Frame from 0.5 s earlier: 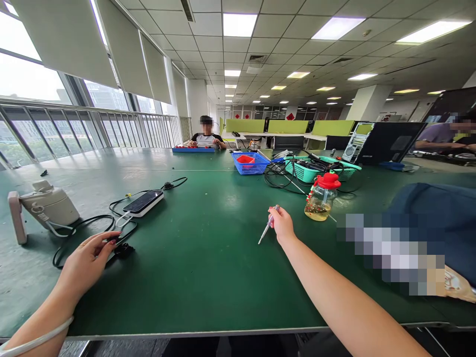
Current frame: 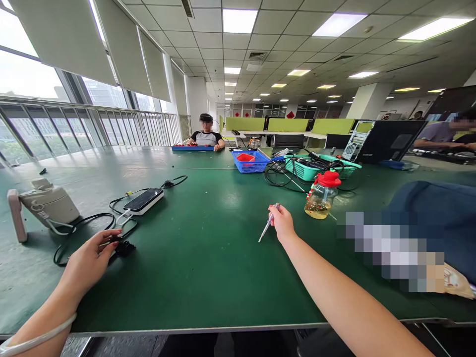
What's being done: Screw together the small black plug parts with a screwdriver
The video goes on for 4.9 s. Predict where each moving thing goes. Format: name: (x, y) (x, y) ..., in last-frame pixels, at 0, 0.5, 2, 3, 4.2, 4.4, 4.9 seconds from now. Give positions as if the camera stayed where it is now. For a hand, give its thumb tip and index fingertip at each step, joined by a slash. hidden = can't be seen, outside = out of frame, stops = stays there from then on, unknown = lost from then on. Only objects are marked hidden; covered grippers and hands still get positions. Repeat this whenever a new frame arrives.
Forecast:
small black plug: (124, 248) (125, 248) (125, 250) (128, 249) (238, 220) stops
slim clear-handled screwdriver: (269, 222) (268, 222) (268, 222) (267, 223) (261, 229) (264, 229) (255, 219)
left hand: (116, 242)/(119, 233) (119, 244)/(123, 232) (114, 249)/(109, 252) (118, 250)/(133, 236) (236, 224)/(242, 218) (238, 225)/(243, 218) (238, 227)/(241, 213)
right hand: (268, 206)/(271, 210) (267, 205)/(271, 210) (267, 206)/(271, 211) (266, 206)/(270, 211) (254, 208)/(261, 217) (260, 206)/(261, 214) (263, 203)/(254, 214)

